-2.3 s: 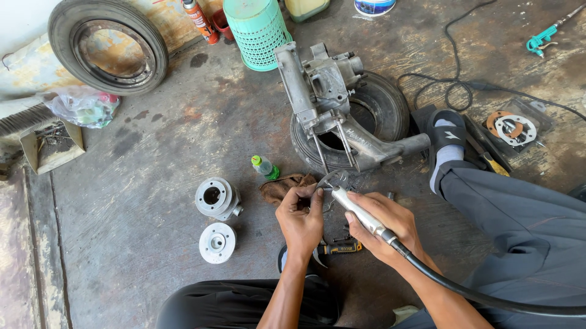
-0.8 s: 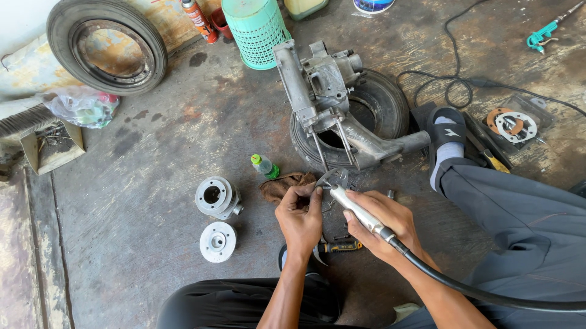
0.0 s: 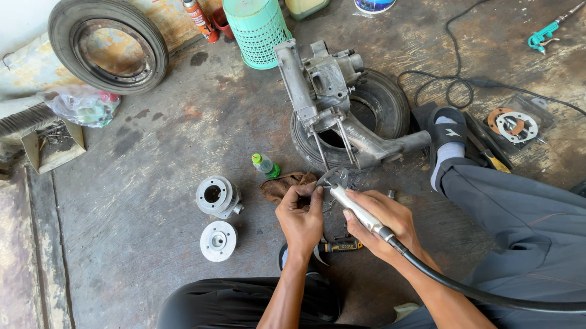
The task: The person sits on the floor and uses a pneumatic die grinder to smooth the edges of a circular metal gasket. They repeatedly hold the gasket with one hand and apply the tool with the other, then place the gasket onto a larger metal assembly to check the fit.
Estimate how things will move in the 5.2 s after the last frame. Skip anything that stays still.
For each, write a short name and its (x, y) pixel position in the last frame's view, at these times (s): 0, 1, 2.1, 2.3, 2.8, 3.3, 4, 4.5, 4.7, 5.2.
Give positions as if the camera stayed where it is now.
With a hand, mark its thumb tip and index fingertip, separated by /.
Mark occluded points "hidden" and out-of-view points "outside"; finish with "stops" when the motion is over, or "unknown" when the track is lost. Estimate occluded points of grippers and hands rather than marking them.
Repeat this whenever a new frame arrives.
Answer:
right hand: (347, 212)/(345, 192) (346, 213)/(343, 192) (346, 211)/(344, 190) (346, 211)/(343, 191) (346, 213)/(343, 191) (346, 211)/(344, 190) (352, 214)/(349, 194) (354, 218)/(358, 195) (350, 220)/(353, 197) (346, 221)/(348, 196)

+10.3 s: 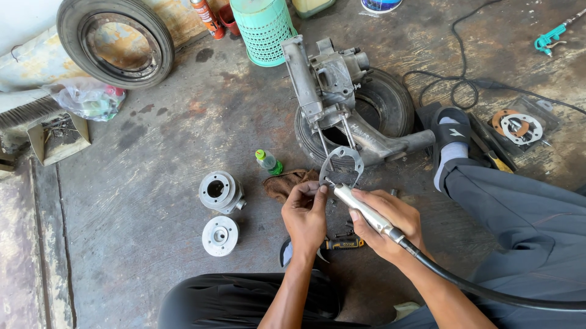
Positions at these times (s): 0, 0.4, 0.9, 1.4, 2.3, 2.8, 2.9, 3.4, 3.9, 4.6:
silver die grinder with black hose: (366, 211) (364, 211) (364, 210) (364, 210) (369, 213) (378, 207) (382, 207) (376, 210) (370, 210) (365, 211)
gray circular metal gasket: (342, 169) (342, 170) (342, 170) (342, 170) (332, 169) (341, 173) (342, 176) (332, 190) (328, 191) (328, 192)
left hand: (324, 188)/(322, 189) (325, 188)/(321, 188) (325, 188)/(322, 189) (324, 188)/(322, 189) (316, 188)/(314, 188) (324, 192)/(314, 171) (325, 191)/(316, 169) (316, 185)/(315, 174) (317, 186)/(312, 178) (314, 186)/(316, 179)
right hand: (354, 212)/(354, 195) (352, 213)/(351, 194) (352, 212)/(350, 193) (351, 211)/(350, 194) (354, 213)/(355, 195) (362, 211)/(366, 189) (364, 209)/(369, 189) (361, 213)/(364, 191) (356, 214)/(361, 192) (354, 210)/(353, 193)

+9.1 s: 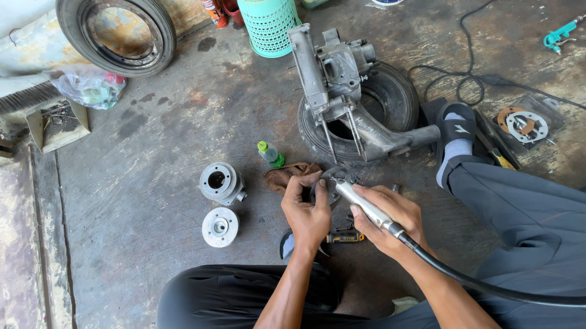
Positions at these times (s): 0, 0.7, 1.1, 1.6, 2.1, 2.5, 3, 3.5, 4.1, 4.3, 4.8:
silver die grinder with black hose: (366, 206) (366, 206) (366, 205) (367, 205) (368, 205) (368, 204) (368, 204) (368, 204) (427, 175) (442, 132) (420, 188)
gray circular metal gasket: (331, 186) (331, 187) (332, 187) (332, 187) (332, 186) (333, 186) (333, 186) (331, 185) (324, 174) (323, 153) (338, 168)
left hand: (317, 180)/(320, 176) (318, 181)/(320, 176) (318, 180)/(321, 175) (319, 180)/(321, 175) (318, 180)/(322, 175) (318, 180)/(322, 175) (319, 179)/(322, 176) (317, 178)/(320, 174) (309, 164)/(306, 155) (303, 140)/(299, 132) (327, 157)/(324, 147)
right hand: (352, 207)/(353, 187) (352, 207)/(354, 189) (352, 207)/(353, 188) (352, 206)/(354, 187) (353, 208)/(354, 188) (354, 206)/(355, 186) (355, 206)/(356, 187) (355, 205)/(356, 186) (417, 168)/(409, 158) (436, 119)/(433, 125) (417, 182)/(418, 191)

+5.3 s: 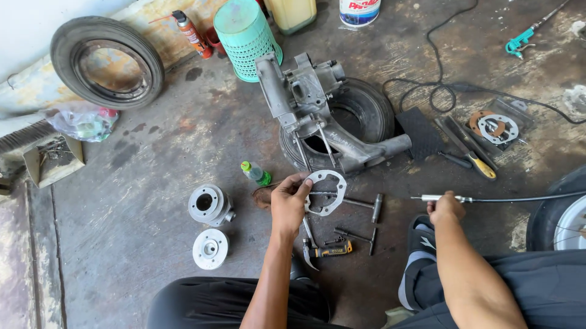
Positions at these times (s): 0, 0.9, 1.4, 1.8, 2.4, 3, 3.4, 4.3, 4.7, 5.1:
silver die grinder with black hose: (442, 198) (467, 172) stops
gray circular metal gasket: (324, 192) (330, 197) (333, 189) (334, 184) (332, 179) (332, 178) (331, 177) (331, 175) (328, 175) (330, 169)
left hand: (312, 183)/(310, 176) (324, 190)/(323, 180) (320, 202)/(316, 200) (318, 198)/(314, 196) (313, 190)/(310, 187) (313, 186)/(310, 183) (312, 184)/(309, 182) (319, 190)/(313, 179) (327, 188)/(309, 174) (341, 176)/(339, 162)
right hand: (450, 191)/(446, 201) (354, 194)/(350, 189) (356, 187)/(353, 184) (355, 179)/(353, 175) (354, 172)/(352, 168) (351, 172)/(350, 166) (350, 170)/(347, 166) (351, 165)/(347, 166) (348, 166)/(345, 165) (347, 166)/(342, 164)

